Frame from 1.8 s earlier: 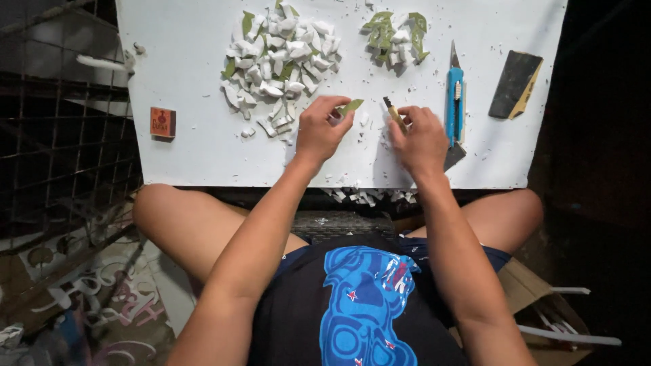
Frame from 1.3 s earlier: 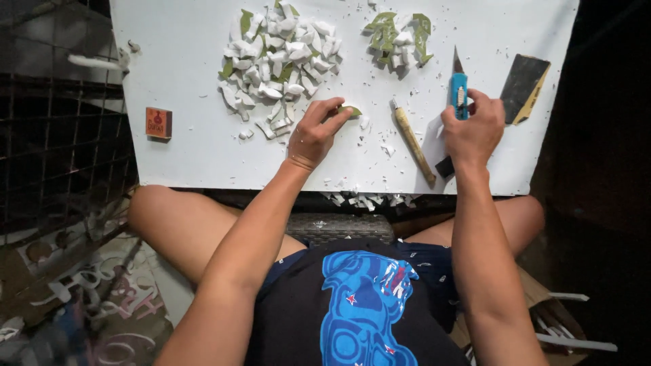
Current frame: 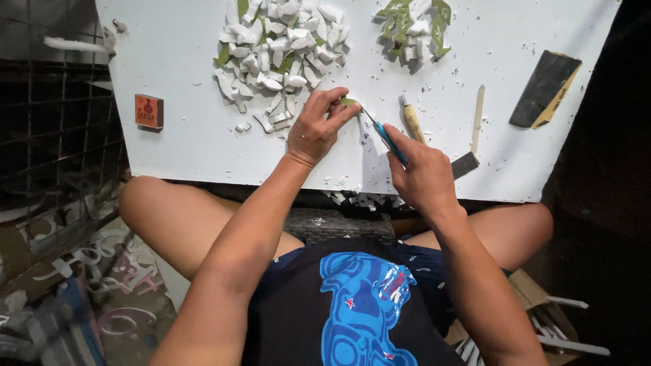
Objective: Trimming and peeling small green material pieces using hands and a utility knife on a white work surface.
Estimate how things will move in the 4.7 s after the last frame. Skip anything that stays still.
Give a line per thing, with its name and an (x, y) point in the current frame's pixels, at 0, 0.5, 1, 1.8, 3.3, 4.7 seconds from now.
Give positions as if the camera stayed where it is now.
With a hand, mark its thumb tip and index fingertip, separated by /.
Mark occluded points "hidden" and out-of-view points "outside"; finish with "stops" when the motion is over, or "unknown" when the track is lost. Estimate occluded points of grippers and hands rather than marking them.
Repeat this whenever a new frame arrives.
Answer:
small green leaf-shaped foam piece: (349, 103) (347, 103) (347, 102) (355, 106) (361, 97) (362, 97)
blue utility knife: (387, 139) (385, 137) (385, 145) (447, 116) (467, 101) (467, 101)
wooden-handled carving tool: (415, 129) (415, 129) (415, 129) (415, 129) (403, 144) hidden
left hand: (346, 104)/(362, 105) (345, 104)/(361, 104) (344, 104)/(360, 103) (345, 102)/(351, 100) (355, 97)/(368, 76) (354, 97)/(366, 90)
right hand: (393, 157)/(385, 127) (391, 155)/(383, 125) (387, 164)/(383, 131) (440, 124)/(452, 103) (395, 131)/(407, 114) (371, 95)/(365, 98)

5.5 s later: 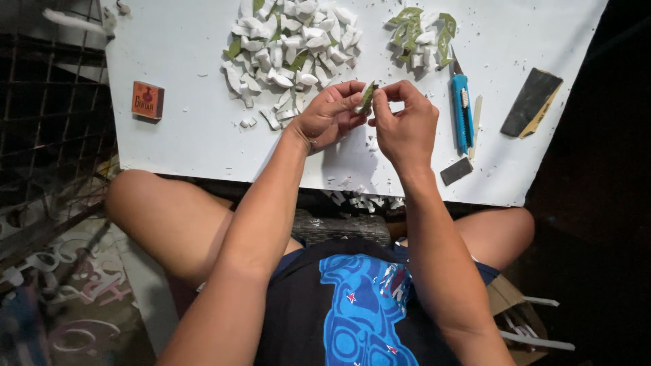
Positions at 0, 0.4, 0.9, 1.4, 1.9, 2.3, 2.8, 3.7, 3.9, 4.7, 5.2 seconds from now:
right hand: (381, 93)/(375, 97) (379, 95)/(375, 99) (379, 98)/(374, 103) (378, 101)/(373, 105) (376, 105)/(370, 110) (376, 107)/(371, 112) (381, 96)/(376, 100) (377, 104)/(371, 109) (376, 108)/(370, 114) (380, 95)/(375, 100) (376, 102)/(372, 109)

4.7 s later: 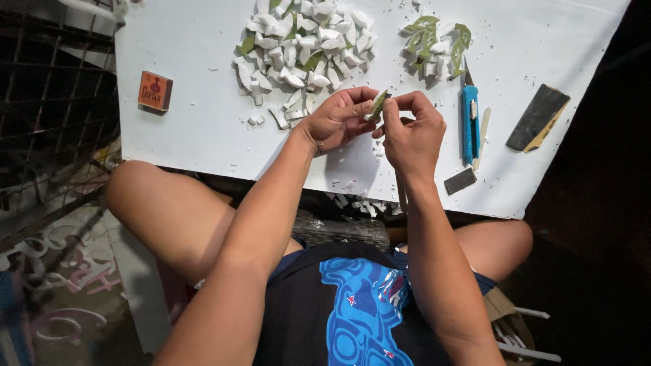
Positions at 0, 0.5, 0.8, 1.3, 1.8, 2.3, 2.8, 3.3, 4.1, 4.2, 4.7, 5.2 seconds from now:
wooden-handled carving tool: (400, 183) (400, 184) (401, 184) (401, 185) (402, 185) (400, 180) (403, 177) (405, 174) (396, 168) (394, 165) hidden hidden
left hand: (374, 101)/(382, 98) (373, 101)/(382, 98) (373, 101)/(381, 99) (374, 102)/(381, 99) (372, 102)/(381, 98) (372, 103)/(382, 100) (373, 103)/(383, 100) (369, 96)/(378, 83) (364, 94)/(373, 87) (367, 99)/(381, 79) (370, 103)/(383, 86) (371, 103)/(383, 86)
right hand: (392, 103)/(387, 108) (388, 109)/(383, 116) (384, 115)/(379, 121) (384, 118)/(378, 121) (388, 118)/(384, 122) (391, 106)/(386, 112) (387, 108)/(383, 115) (408, 122)/(405, 129) (394, 117)/(393, 121) (392, 115)/(393, 120) (389, 109)/(388, 115) (387, 109)/(385, 113)

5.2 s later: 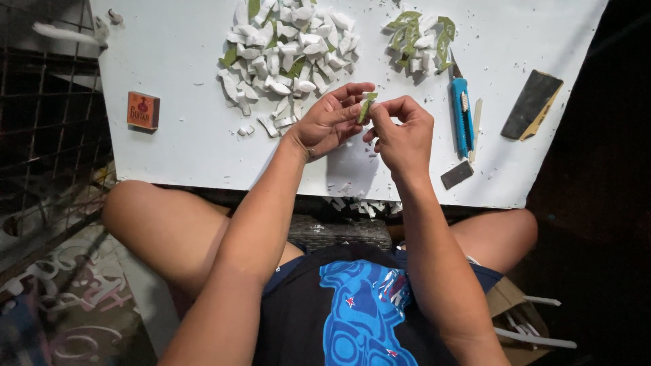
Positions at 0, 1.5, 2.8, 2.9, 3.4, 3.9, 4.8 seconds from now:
right hand: (377, 110)/(375, 114) (373, 115)/(371, 119) (371, 120)/(369, 121) stops

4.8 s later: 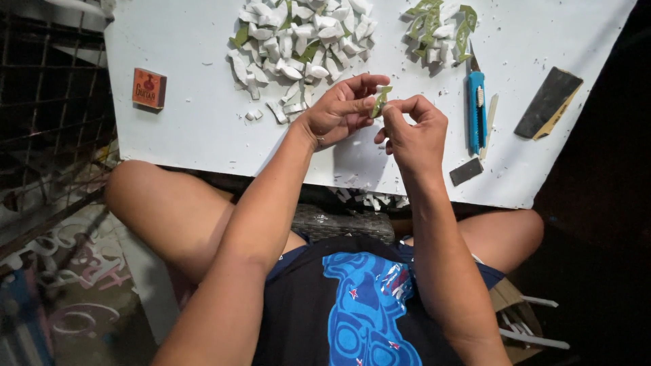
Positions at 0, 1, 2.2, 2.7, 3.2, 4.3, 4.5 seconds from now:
right hand: (390, 113)/(387, 116) (386, 112)/(383, 115) (385, 117)/(382, 120) (385, 115)/(383, 116) (385, 115)/(382, 116) (415, 104)/(416, 109) (414, 95)/(417, 96)

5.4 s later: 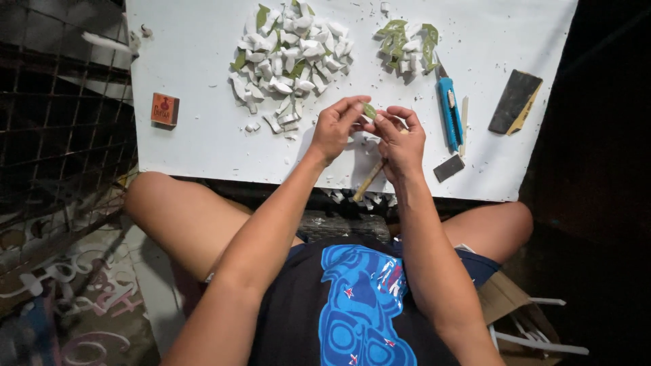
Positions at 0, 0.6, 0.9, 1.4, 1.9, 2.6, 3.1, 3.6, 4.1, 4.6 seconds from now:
small green leaf-shaped foam piece: (369, 112) (353, 114) (348, 110) (350, 111) (351, 115) (348, 113) (352, 102) (362, 104) stops
blue utility knife: (449, 108) (449, 107) (417, 138) (370, 158) (384, 156) (426, 129) (431, 126) stops
wooden-handled carving tool: (373, 175) hidden hidden hidden hidden hidden hidden (391, 155) (387, 147) (394, 145)
left hand: (360, 105)/(368, 98) (348, 112)/(359, 100) (344, 109)/(355, 97) (344, 110)/(355, 99) (347, 114)/(357, 102) (350, 96)/(352, 94) (351, 119)/(352, 84) (356, 116)/(355, 108) (359, 112)/(359, 112) (359, 109)/(364, 94)
right hand: (379, 117)/(391, 109) (442, 120)/(462, 96) (410, 153)/(424, 122) (366, 176)/(374, 143) (380, 176)/(392, 140) (430, 133)/(450, 112) (385, 153)/(374, 158) (382, 114)/(384, 112) (380, 104)/(382, 103) (382, 111)/(384, 111)

